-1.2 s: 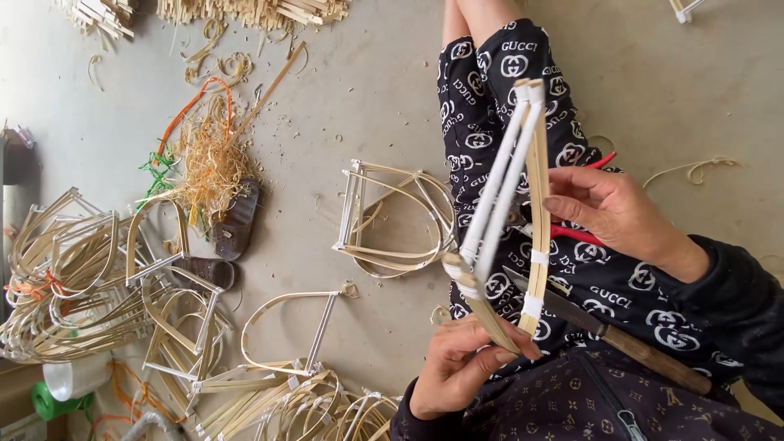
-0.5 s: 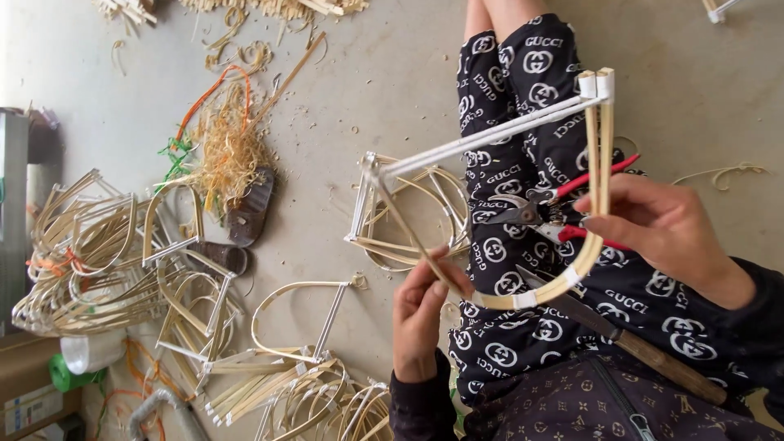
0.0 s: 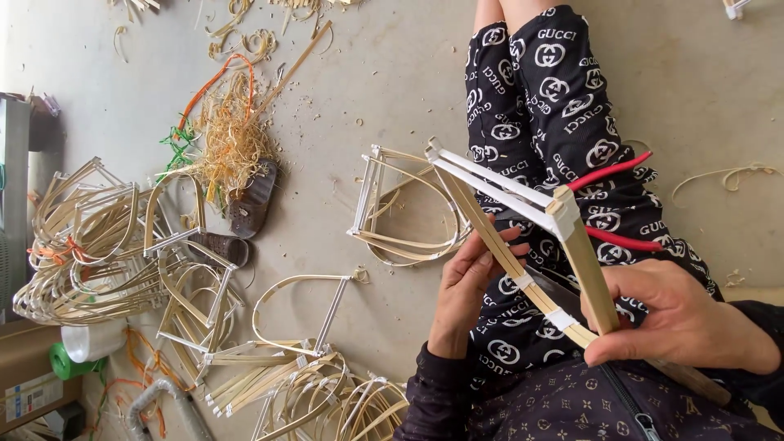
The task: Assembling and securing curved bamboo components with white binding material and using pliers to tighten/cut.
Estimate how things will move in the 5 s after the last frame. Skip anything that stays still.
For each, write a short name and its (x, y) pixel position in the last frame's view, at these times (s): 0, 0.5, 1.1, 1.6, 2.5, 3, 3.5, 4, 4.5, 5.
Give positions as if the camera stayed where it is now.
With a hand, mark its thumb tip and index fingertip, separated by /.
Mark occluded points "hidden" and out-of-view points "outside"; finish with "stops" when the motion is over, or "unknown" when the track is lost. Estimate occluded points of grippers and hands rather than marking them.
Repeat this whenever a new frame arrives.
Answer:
curved bamboo frame with white crossbars: (529, 251) (482, 263) (496, 277) (537, 318) (511, 298) (504, 293) (542, 327) (568, 326) (569, 319) (525, 319)
red-handled pruning pliers: (590, 208) (590, 208) (590, 208) (590, 208) (590, 208) (545, 203) (655, 230) (586, 247) (710, 194) (623, 208)
left hand: (488, 252)/(493, 215) (530, 248)/(540, 227) (537, 262)/(551, 245) (534, 282)/(546, 250) (510, 236)/(529, 219) (501, 244)/(518, 228) (504, 229)/(516, 209) (519, 228)/(524, 209) (525, 222)/(533, 205) (512, 227)/(528, 209)
right hand: (592, 356)/(604, 325) (622, 336)/(599, 313) (682, 258)/(648, 259) (570, 244)/(549, 230) (546, 257)/(530, 213) (557, 203)/(533, 153) (621, 239)/(626, 157) (599, 229)/(594, 173) (616, 240)/(603, 187) (608, 221)/(610, 151)

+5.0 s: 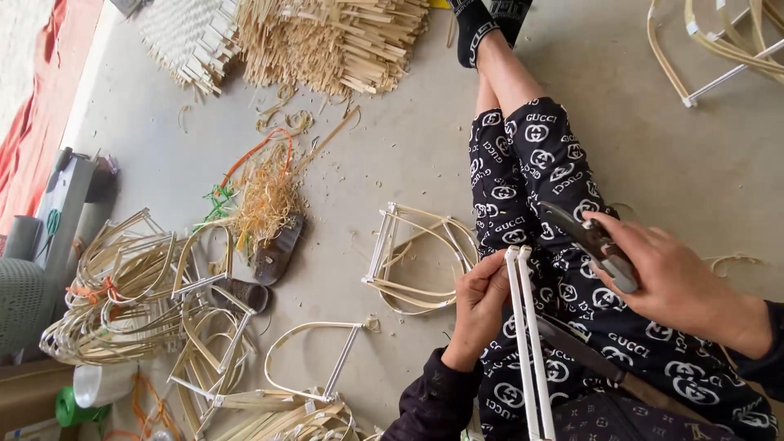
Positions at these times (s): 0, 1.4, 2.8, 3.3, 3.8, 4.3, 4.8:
curved bamboo frame with white crossbars: (524, 349) hidden hidden hidden (541, 317) (492, 312) (478, 318)
red-handled pruning pliers: (594, 245) (553, 259) (553, 259) (553, 259) (553, 259) (535, 254) (529, 246)

